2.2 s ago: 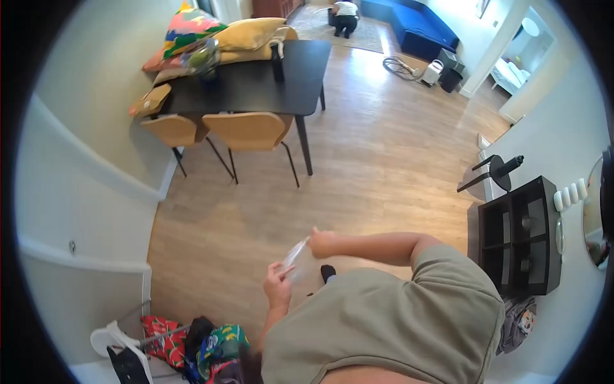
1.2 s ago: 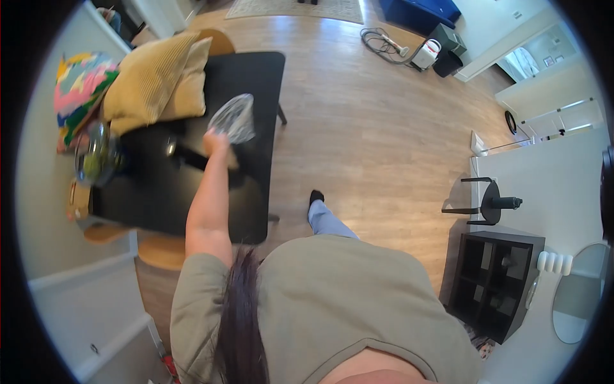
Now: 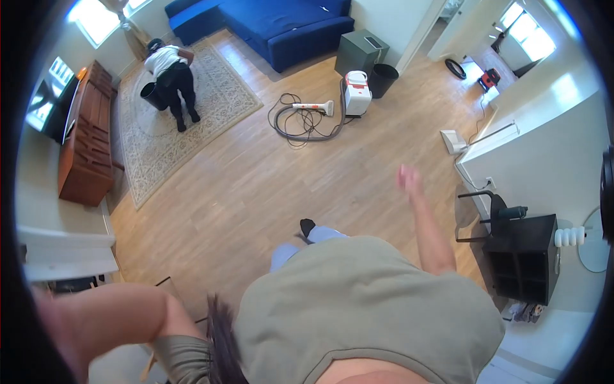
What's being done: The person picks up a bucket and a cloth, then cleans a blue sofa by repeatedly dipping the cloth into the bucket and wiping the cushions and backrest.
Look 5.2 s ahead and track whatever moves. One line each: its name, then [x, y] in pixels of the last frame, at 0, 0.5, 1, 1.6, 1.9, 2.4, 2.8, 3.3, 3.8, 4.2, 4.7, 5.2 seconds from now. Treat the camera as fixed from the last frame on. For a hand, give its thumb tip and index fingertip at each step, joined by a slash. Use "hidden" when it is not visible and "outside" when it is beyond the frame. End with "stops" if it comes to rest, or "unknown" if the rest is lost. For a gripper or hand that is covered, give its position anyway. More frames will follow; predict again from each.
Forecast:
black plastic bucket: [383, 80] [383, 80] [383, 80] [383, 80] [383, 80] [384, 82] [393, 73] [379, 35] [296, 22] [249, 35] [226, 7] outside

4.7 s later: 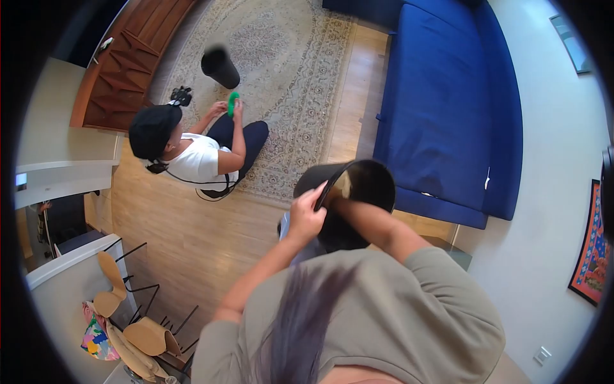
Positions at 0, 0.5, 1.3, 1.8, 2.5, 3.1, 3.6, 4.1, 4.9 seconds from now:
black plastic bucket: [347, 197] [406, 93] outside outside outside outside outside outside outside
left hand: [320, 208]/[325, 181] [399, 88]/[408, 79] outside outside outside outside outside outside outside
right hand: [315, 198]/[315, 195] [366, 123]/[365, 117] [386, 16]/[383, 15] outside outside outside outside outside outside

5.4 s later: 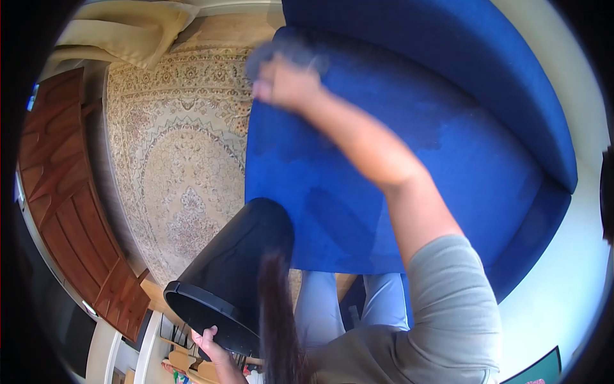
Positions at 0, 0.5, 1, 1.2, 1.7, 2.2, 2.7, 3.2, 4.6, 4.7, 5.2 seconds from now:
black plastic bucket: [231, 278] [225, 272] [224, 270] [223, 271] [245, 280] [368, 313] [474, 289] [474, 285] [491, 201] [490, 200] [465, 229]
grey cloth: [286, 63] [322, 79] [496, 150] [383, 119] [503, 159] [519, 259] hidden hidden [464, 221] [486, 214] hidden
left hand: [212, 330]/[197, 312] [210, 329]/[196, 312] [209, 328]/[197, 312] [211, 331]/[199, 313] [239, 343]/[223, 320] [326, 364]/[313, 340] [436, 297]/[454, 272] [438, 289]/[454, 262] [472, 238]/[472, 197] [470, 234]/[470, 193] [433, 277]/[431, 229]
right hand: [259, 101]/[262, 83] [304, 105]/[306, 85] [475, 129]/[487, 124] [361, 156]/[362, 135] [486, 172]/[497, 164] [521, 266]/[516, 252] [414, 235]/[414, 220] [399, 245]/[395, 230] [471, 228]/[454, 220] [497, 221]/[477, 212] unknown

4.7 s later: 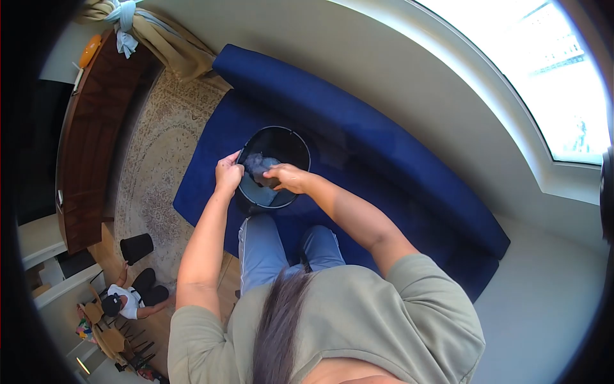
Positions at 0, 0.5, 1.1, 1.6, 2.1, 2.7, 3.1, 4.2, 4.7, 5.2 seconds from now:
black plastic bucket: [272, 168] [244, 172] [234, 186] [237, 180] [266, 197] [345, 205] [331, 207] [316, 215] [269, 183] [185, 155]
grey cloth: [259, 168] [344, 100] [241, 65] [261, 70] [453, 199] [488, 238] [479, 232] [478, 217] [398, 152] [278, 76]
left hand: [240, 170]/[245, 150] [211, 177]/[219, 156] [205, 185]/[212, 168] [207, 176]/[216, 160] [232, 195]/[249, 175] [314, 216]/[329, 196] [302, 216]/[314, 196] [285, 215]/[295, 205] [231, 192]/[239, 170] [164, 174]/[164, 160]
right hand: [265, 173]/[261, 172] [330, 125]/[332, 104] [226, 76]/[238, 51] [257, 91]/[263, 60] [438, 207]/[470, 190] [482, 229]/[495, 226] [473, 221]/[485, 221] [475, 217]/[487, 207] [365, 139]/[388, 126] [275, 82]/[287, 69]

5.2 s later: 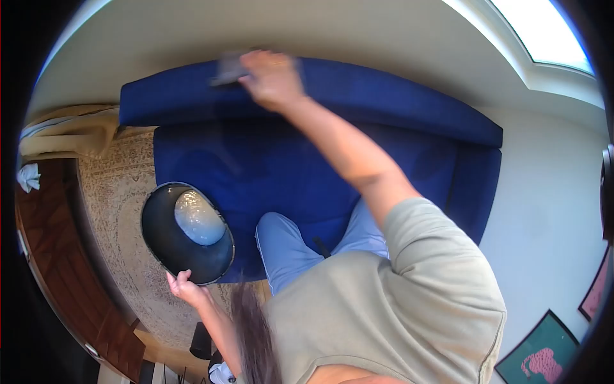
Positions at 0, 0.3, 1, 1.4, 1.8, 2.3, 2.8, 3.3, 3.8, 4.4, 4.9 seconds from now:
black plastic bucket: [188, 233] [184, 236] [180, 233] [180, 234] [173, 236] [176, 239] [182, 235] [179, 230] [183, 227] [178, 213] [182, 206]
grey cloth: [245, 70] [433, 107] [374, 89] [482, 130] [492, 134] [344, 77] [130, 94] [187, 230] [214, 211] hidden hidden
left hand: [187, 273]/[170, 259] [183, 274]/[168, 259] [179, 274]/[164, 267] [176, 278]/[173, 276] [174, 279]/[172, 278] [177, 277]/[165, 271] [181, 271]/[165, 259] [178, 259]/[159, 244] [184, 257]/[165, 240] [174, 243]/[156, 224] [173, 238]/[157, 220]
right hand: [246, 79]/[251, 55] [407, 85]/[419, 76] [369, 93]/[375, 67] [483, 120]/[491, 117] [493, 126]/[499, 129] [314, 89]/[331, 58] [125, 116]/[114, 95] [176, 221]/[171, 213] [220, 237]/[224, 228] [203, 242]/[207, 234] [203, 240]/[207, 233]

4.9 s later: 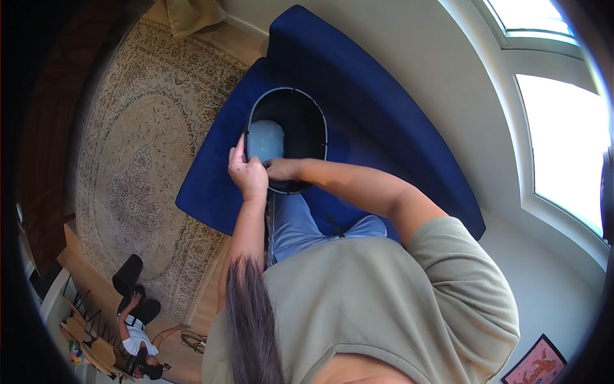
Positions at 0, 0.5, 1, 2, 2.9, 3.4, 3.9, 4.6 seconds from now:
black plastic bucket: [286, 140] [272, 150] [262, 166] [263, 165] [245, 161] [260, 152] [312, 183] [327, 193]
grey cloth: hidden [336, 126] [350, 102] [354, 109] [367, 101] [430, 190] [411, 145] [419, 196]
left hand: [251, 160]/[246, 134] [238, 169]/[229, 144] [228, 192]/[220, 166] [227, 189]/[220, 164] [222, 189]/[207, 167] [244, 187]/[220, 161] [294, 211]/[283, 170] [314, 226]/[310, 186]
right hand: [264, 180]/[265, 178] [331, 123]/[325, 123] [360, 117]/[350, 103] [365, 123]/[358, 113] [373, 124]/[363, 112] [428, 197]/[426, 188] [403, 158]/[409, 145] [423, 193]/[420, 188]

